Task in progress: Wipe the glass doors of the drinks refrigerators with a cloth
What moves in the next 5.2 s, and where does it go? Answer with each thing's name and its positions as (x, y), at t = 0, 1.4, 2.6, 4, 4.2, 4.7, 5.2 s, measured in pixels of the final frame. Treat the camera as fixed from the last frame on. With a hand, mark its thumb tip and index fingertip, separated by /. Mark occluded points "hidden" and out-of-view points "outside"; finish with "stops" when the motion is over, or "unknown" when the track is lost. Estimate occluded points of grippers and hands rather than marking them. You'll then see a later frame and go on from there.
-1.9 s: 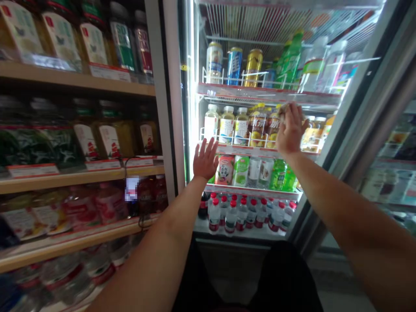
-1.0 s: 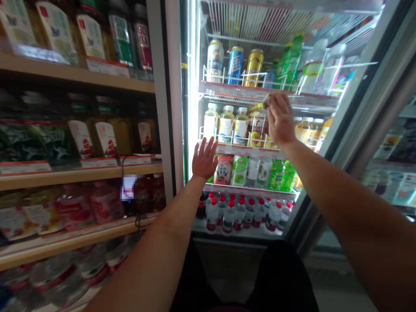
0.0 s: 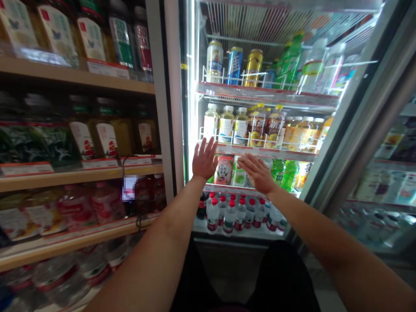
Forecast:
beige-brown wiping cloth: (246, 164) (237, 204) (224, 170) (263, 90) (278, 90) (294, 117) (299, 153)
right hand: (249, 170)/(237, 162) (242, 212)/(229, 207) (226, 178)/(215, 177) (268, 97)/(258, 84) (279, 98)/(276, 83) (292, 123)/(293, 108) (295, 158)/(300, 145)

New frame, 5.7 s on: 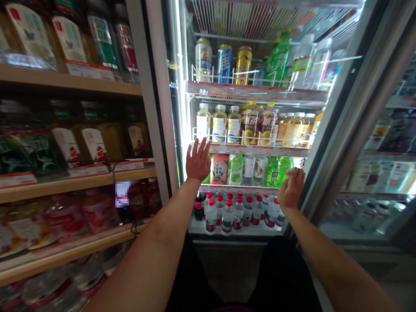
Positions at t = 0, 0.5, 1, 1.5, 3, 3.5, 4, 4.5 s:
beige-brown wiping cloth: (291, 176) (280, 204) (278, 206) (275, 211) (267, 165) (283, 114) (293, 77) (268, 109)
right hand: (287, 181)/(293, 167) (276, 203)/(287, 193) (275, 207)/(285, 198) (268, 213)/(280, 203) (269, 172)/(267, 158) (282, 122)/(284, 106) (292, 90)/(287, 98) (263, 114)/(264, 101)

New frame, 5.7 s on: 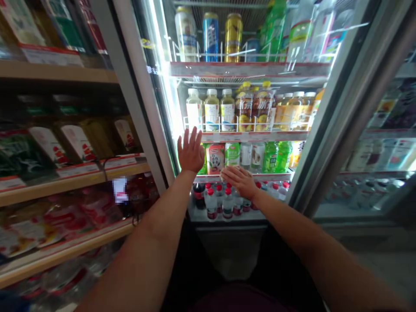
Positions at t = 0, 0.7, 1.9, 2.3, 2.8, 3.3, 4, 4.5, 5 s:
beige-brown wiping cloth: (228, 175) (224, 209) (246, 155) (257, 103) (230, 74) (209, 78) (210, 118) (219, 181) (228, 182)
left hand: (200, 147)/(201, 131) (203, 146)/(201, 131) (201, 146)/(201, 132) (200, 147)/(201, 131) (202, 143)/(200, 129) (219, 108)/(215, 80) (216, 140)/(215, 116) (211, 193)/(225, 186) (219, 193)/(233, 188)
right hand: (232, 180)/(220, 175) (230, 217)/(217, 212) (254, 161)/(239, 156) (256, 118)/(248, 101) (218, 88)/(228, 64) (210, 70)/(210, 57) (285, 56)/(304, 30) (284, 61)/(303, 35) (291, 77)/(298, 51)

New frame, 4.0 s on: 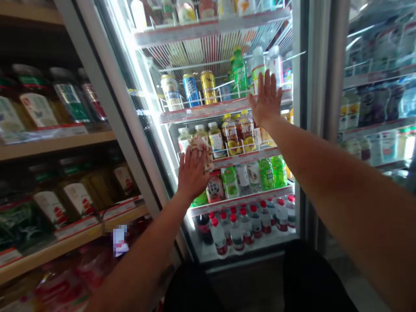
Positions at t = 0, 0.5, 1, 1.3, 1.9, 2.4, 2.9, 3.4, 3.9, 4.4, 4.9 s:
beige-brown wiping cloth: (200, 152) (222, 209) (232, 208) (241, 191) (226, 114) (175, 90) (181, 134) (193, 164) (203, 188) (234, 220) (248, 202)
left hand: (210, 170)/(205, 149) (217, 223)/(229, 213) (224, 222)/(237, 213) (232, 202)/(243, 194) (223, 128)/(231, 116) (186, 106)/(177, 88) (191, 144)/(180, 133) (204, 174)/(197, 162) (213, 196)/(210, 187) (226, 235)/(237, 224) (237, 212)/(251, 206)
right hand: (250, 94)/(260, 74) (251, 97)/(260, 78) (261, 106)/(261, 88) (261, 108)/(260, 88) (262, 108)/(260, 89) (265, 109)/(263, 90) (268, 110)/(264, 94) (265, 114)/(262, 97) (266, 116)/(263, 98) stops

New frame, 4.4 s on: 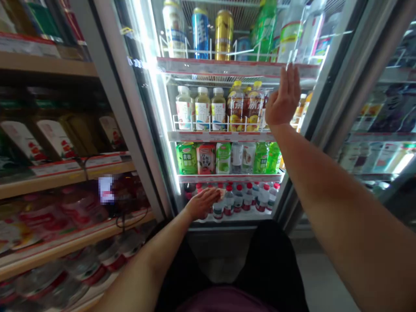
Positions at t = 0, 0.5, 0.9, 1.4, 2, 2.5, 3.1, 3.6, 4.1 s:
beige-brown wiping cloth: (217, 194) (235, 180) (245, 134) (237, 81) (181, 50) (167, 69) (179, 129) (194, 163) (208, 186)
left hand: (207, 205)/(220, 198) (222, 187)/(237, 185) (230, 143)/(250, 138) (229, 96)/(243, 85) (196, 76)/(186, 47) (184, 91)/(168, 69) (191, 144)/(184, 129) (200, 174)/(200, 165) (205, 197)/(213, 187)

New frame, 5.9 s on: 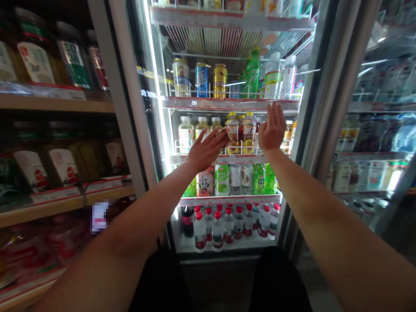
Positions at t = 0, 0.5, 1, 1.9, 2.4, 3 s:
beige-brown wiping cloth: (222, 135) (220, 105) (211, 96) (206, 85) (260, 43) (258, 55)
left hand: (217, 149)/(230, 139) (218, 120)/(224, 101) (213, 112)/(214, 92) (200, 143)/(198, 126) stops
right hand: (267, 124)/(266, 104) (254, 125)/(253, 102) (212, 128)/(209, 95) (205, 106)/(200, 84) (243, 64)/(258, 25) (240, 78)/(251, 55)

